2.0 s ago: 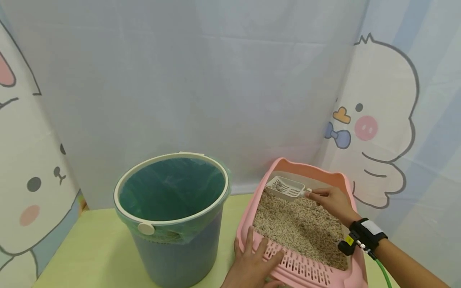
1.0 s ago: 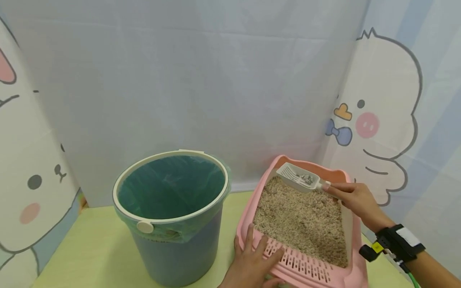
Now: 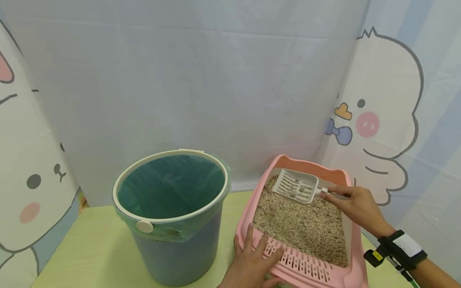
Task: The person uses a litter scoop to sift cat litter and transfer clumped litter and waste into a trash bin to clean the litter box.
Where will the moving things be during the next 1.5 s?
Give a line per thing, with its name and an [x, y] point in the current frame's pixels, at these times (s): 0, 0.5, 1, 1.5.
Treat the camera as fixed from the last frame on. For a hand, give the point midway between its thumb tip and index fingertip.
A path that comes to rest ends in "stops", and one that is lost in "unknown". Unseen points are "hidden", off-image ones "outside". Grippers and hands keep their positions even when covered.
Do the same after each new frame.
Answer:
white slotted litter scoop: [301, 187] [296, 184] [261, 157] [199, 179]
right hand: [327, 193] [323, 189] [292, 164] [226, 180]

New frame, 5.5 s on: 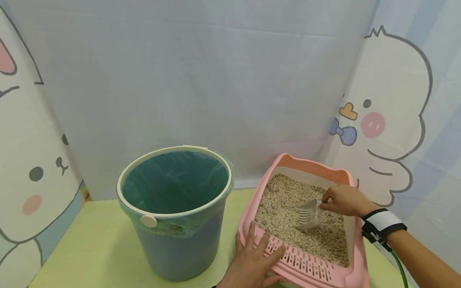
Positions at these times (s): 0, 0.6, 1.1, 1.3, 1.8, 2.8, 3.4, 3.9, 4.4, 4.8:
white slotted litter scoop: [310, 214] [305, 213] [300, 210] [297, 210] [282, 204] [281, 197] [287, 190] [299, 183] [306, 184] [308, 183]
right hand: [323, 208] [322, 213] [317, 209] [315, 209] [299, 207] [302, 206] [304, 202] [314, 197] [325, 200] [327, 202]

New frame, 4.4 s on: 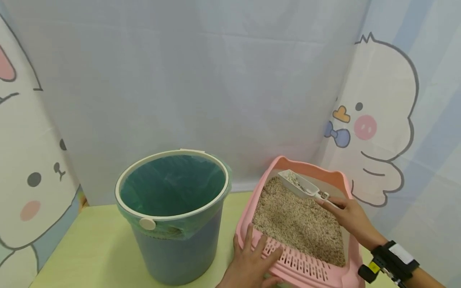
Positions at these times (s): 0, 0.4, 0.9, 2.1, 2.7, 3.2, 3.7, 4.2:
white slotted litter scoop: [302, 186] [303, 184] [299, 188] [299, 199] [296, 195] [292, 180] [248, 156] [189, 185]
right hand: [321, 201] [323, 203] [319, 202] [323, 208] [321, 206] [316, 190] [277, 168] [216, 183]

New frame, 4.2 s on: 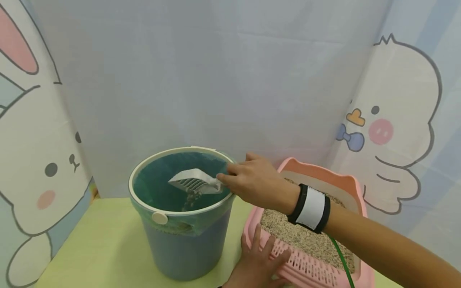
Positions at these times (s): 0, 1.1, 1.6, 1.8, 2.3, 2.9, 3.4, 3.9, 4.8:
white slotted litter scoop: [200, 182] [311, 157] [334, 223] [335, 232] [331, 238] [316, 232] [303, 225] [290, 218] [287, 210]
right hand: [227, 182] [337, 173] [356, 226] [357, 234] [350, 236] [333, 231] [318, 225] [305, 220] [305, 218]

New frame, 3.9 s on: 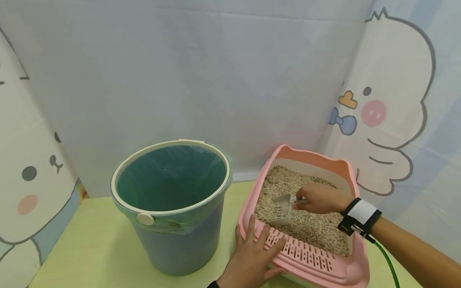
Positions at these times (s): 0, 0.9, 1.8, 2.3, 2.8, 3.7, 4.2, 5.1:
white slotted litter scoop: [284, 207] [280, 199] [304, 187] [306, 182] [304, 186] [302, 188] [281, 166] [187, 177]
right hand: [299, 208] [298, 207] [329, 206] [328, 198] [333, 206] [328, 206] [313, 181] [219, 174]

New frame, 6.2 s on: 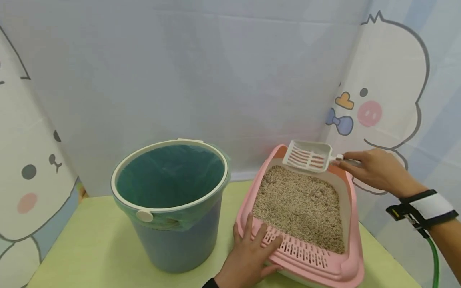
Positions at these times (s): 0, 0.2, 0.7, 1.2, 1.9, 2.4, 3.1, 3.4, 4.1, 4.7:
white slotted litter scoop: [312, 157] [316, 188] [309, 222] [300, 219] [290, 214] [284, 210] [274, 204] [272, 202] [274, 199] [285, 193]
right hand: [337, 163] [339, 187] [330, 223] [320, 220] [310, 217] [305, 213] [293, 209] [291, 207] [292, 206] [310, 204]

